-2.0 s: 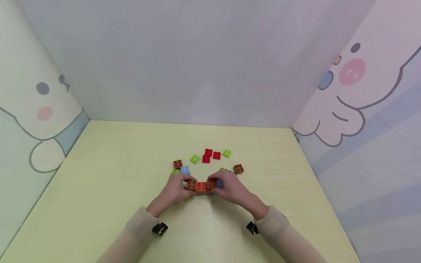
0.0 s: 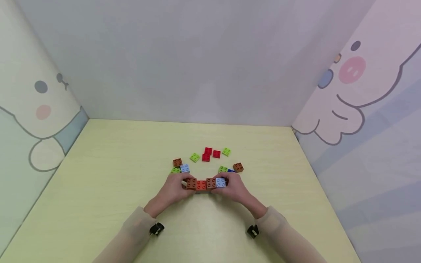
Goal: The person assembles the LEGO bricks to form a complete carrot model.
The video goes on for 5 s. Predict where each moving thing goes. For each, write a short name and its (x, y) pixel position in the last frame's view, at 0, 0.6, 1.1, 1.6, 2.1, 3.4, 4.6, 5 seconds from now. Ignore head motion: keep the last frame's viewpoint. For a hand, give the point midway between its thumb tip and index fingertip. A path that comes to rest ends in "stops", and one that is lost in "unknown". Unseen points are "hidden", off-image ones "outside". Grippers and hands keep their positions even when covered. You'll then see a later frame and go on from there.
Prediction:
lime green square brick: (176, 171) (177, 174) (175, 173) (176, 173) (174, 174) (201, 182) stops
left hand: (194, 189) (182, 179) (178, 175) (176, 175) (174, 176) (203, 185) (203, 188) (202, 188)

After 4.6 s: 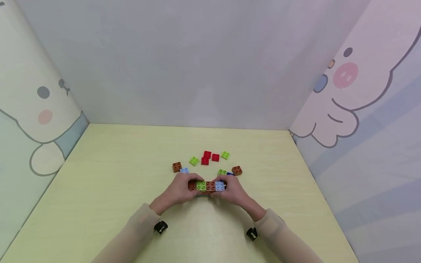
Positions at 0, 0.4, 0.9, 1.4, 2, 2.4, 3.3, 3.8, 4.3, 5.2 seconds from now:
brown square brick: (237, 170) (237, 170) (237, 170) (237, 170) (237, 170) (237, 170) (237, 171) (240, 169) (230, 171) (217, 182)
right hand: (211, 192) (210, 192) (211, 192) (211, 192) (211, 192) (216, 192) (236, 172) (238, 170) (227, 173) (211, 186)

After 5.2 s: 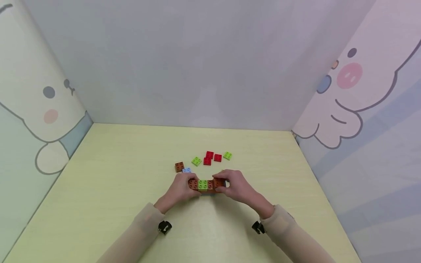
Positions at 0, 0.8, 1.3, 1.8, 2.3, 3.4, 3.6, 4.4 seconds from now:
left hand: (200, 192) (200, 191) (200, 191) (200, 192) (200, 191) (187, 175) stops

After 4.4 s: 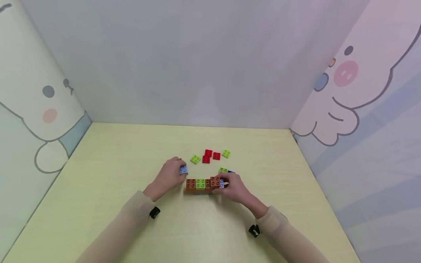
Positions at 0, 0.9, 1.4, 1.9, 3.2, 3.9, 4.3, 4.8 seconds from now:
light blue square brick: (183, 169) (196, 181) stops
left hand: (184, 172) (199, 184) stops
right hand: (212, 188) (212, 188) (212, 188) (212, 188) (213, 189) (226, 185) (229, 177) (231, 177)

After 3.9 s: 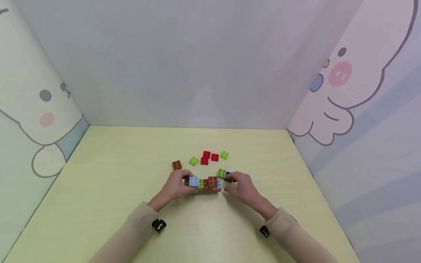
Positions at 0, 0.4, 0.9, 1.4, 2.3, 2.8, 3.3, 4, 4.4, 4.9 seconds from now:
dark blue square brick: (229, 175) (229, 176) (231, 175) (228, 168) (206, 173) (204, 178) stops
right hand: (225, 185) (228, 178) (229, 178) (225, 169) (203, 176) (200, 181) (199, 184) stops

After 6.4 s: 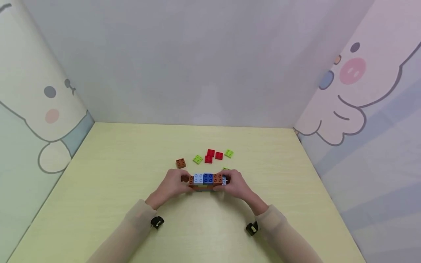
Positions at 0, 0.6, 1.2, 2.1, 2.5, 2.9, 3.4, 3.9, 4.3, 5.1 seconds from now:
brown square brick: (180, 163) (181, 164) (181, 166) (195, 169) (202, 176) stops
left hand: (192, 188) (182, 165) (183, 168) (198, 171) (206, 179) (207, 181) (207, 182) (208, 182) (207, 183) (200, 187)

